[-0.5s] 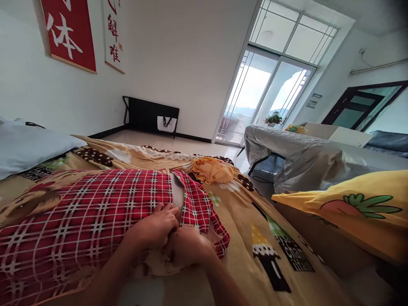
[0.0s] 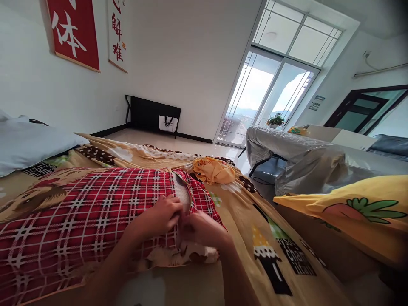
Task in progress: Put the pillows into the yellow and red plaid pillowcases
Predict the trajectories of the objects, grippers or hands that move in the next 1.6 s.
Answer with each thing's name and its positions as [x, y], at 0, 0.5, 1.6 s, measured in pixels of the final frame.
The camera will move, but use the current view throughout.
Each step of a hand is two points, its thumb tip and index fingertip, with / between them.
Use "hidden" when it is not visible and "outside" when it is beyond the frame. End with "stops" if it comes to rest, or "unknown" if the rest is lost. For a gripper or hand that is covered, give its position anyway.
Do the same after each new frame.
left hand: [177, 216]/[179, 221] [172, 198]/[169, 187] unknown
right hand: [183, 234]/[181, 236] [190, 203]/[185, 193] [197, 218]/[190, 219]

